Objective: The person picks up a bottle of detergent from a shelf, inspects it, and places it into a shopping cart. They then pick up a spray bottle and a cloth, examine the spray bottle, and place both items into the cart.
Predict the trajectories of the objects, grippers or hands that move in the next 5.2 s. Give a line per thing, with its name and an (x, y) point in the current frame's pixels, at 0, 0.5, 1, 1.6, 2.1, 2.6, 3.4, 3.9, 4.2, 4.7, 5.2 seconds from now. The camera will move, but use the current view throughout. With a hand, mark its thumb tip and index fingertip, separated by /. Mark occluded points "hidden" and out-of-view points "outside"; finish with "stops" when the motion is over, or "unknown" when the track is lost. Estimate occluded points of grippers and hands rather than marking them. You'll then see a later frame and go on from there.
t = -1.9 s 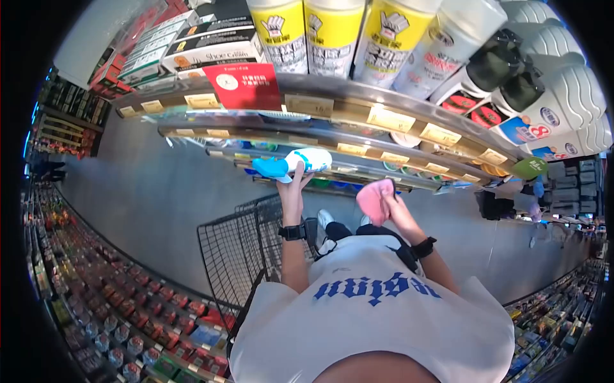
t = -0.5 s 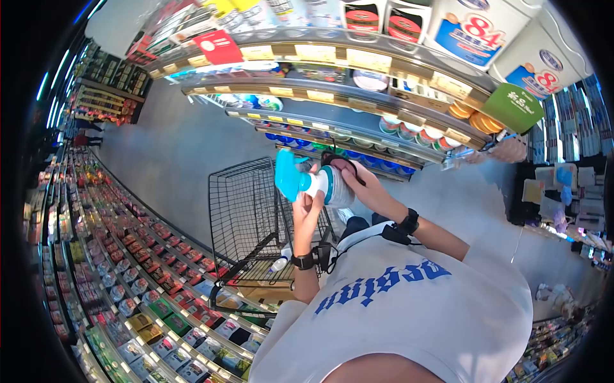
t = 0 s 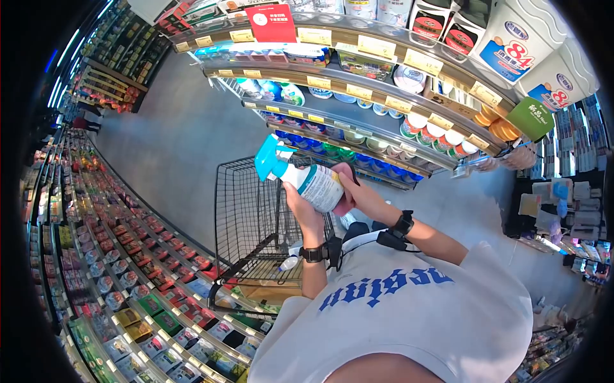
white spray bottle with teal trigger: (305, 179) (319, 180) (370, 167) (333, 189) (258, 219) (274, 222) (283, 221) stops
pink cloth with dark edging: (344, 185) (346, 186) (395, 158) (386, 192) (364, 182) (344, 182) (352, 175) (388, 182) (391, 199) (357, 237) (321, 263)
black wire shopping cart: (261, 225) (261, 225) (261, 225) (261, 225) (261, 225) (261, 225) (261, 225) (261, 225) (261, 225) (265, 228) (258, 238)
left hand: (283, 184)/(297, 169) (308, 176)/(309, 170) (394, 171)/(371, 152) (354, 188)/(330, 181) (254, 214)/(248, 217) (269, 216)/(267, 222) (290, 213)/(293, 216) (302, 211)/(300, 216) (288, 254)/(281, 254) (283, 317)/(273, 305) (277, 312)/(278, 312)
right hand: (341, 176)/(333, 181) (347, 181)/(327, 185) (402, 162)/(376, 172) (388, 174)/(373, 180) (369, 166)/(361, 170) (348, 165)/(342, 169) (357, 160)/(348, 164) (394, 165)/(383, 170) (395, 186)/(387, 194) (355, 232)/(351, 237) (311, 258)/(316, 266)

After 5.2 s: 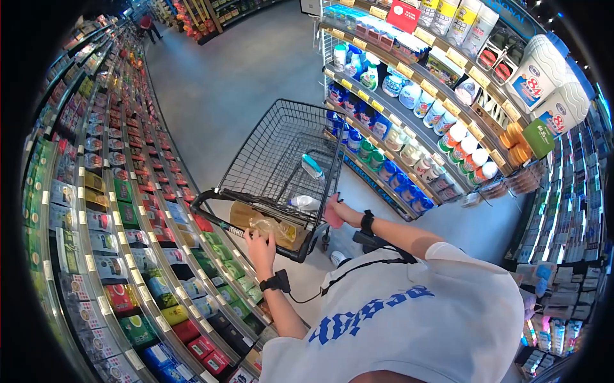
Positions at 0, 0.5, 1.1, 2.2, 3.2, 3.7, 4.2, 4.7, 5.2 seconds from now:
white and teal spray bottle with tag: hidden hidden hidden hidden hidden hidden (389, 79) (393, 74) (413, 99)
pink cloth with dark edging: (333, 213) (330, 207) (344, 197) (418, 132) (430, 122) (419, 123) (405, 119) (418, 111) (423, 118)
black wire shopping cart: (277, 174) (281, 178) (268, 158) (261, 143) (249, 133) stops
left hand: (271, 233)/(269, 237) (288, 242)/(280, 249) (283, 211)/(273, 213) (289, 164)/(281, 159) (391, 78)/(395, 81) (386, 72)/(394, 74) (398, 85)/(388, 74) (395, 85)/(390, 69) (413, 100)/(412, 77)
right hand: (327, 203)/(326, 215) (320, 217)/(330, 208) (340, 190)/(339, 195) (420, 125)/(413, 132) (434, 116)/(428, 121) (423, 116)/(419, 124) (410, 112)/(405, 124) (423, 106)/(418, 112) (432, 109)/(415, 107)

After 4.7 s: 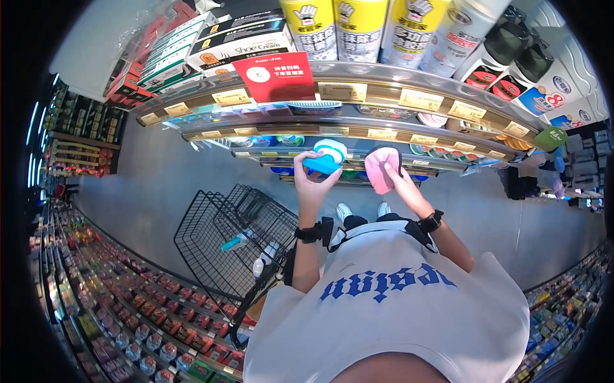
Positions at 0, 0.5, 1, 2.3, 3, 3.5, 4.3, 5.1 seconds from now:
white and teal spray bottle with tag: (325, 158) (382, 203) (370, 230) (301, 341) (321, 337) (336, 322) (355, 302) (375, 293)
pink cloth with dark edging: (382, 169) (397, 186) (393, 187) (319, 329) (355, 321) (360, 302) (383, 280) (399, 278)
left hand: (339, 172)/(316, 155) (393, 240)/(376, 212) (373, 249)/(351, 227) (300, 346)/(296, 338) (317, 324)/(318, 310) (335, 312)/(323, 308) (375, 305)/(357, 298) (382, 284)/(371, 277)
right hand: (387, 165)/(381, 163) (402, 167)/(379, 173) (396, 190)/(376, 194) (311, 331)/(305, 332) (352, 330)/(340, 317) (360, 319)/(345, 301) (371, 274)/(358, 282) (397, 308)/(380, 292)

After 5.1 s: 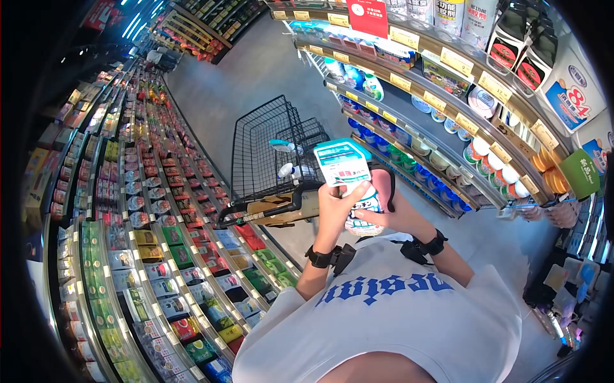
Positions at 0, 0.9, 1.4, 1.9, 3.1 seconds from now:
white and teal spray bottle with tag: (354, 189) (336, 190) (243, 148) (240, 156) hidden
pink cloth with dark edging: (382, 190) (360, 184) (272, 166) (288, 176) (300, 185)
left hand: (364, 185)/(360, 176) (308, 168)/(311, 159) (239, 144)/(238, 138) (235, 152)/(233, 148) (203, 158)/(204, 137)
right hand: (363, 214)/(359, 195) (342, 211)/(340, 190) (276, 177)/(268, 161) (291, 175)/(298, 169) (304, 180)/(309, 178)

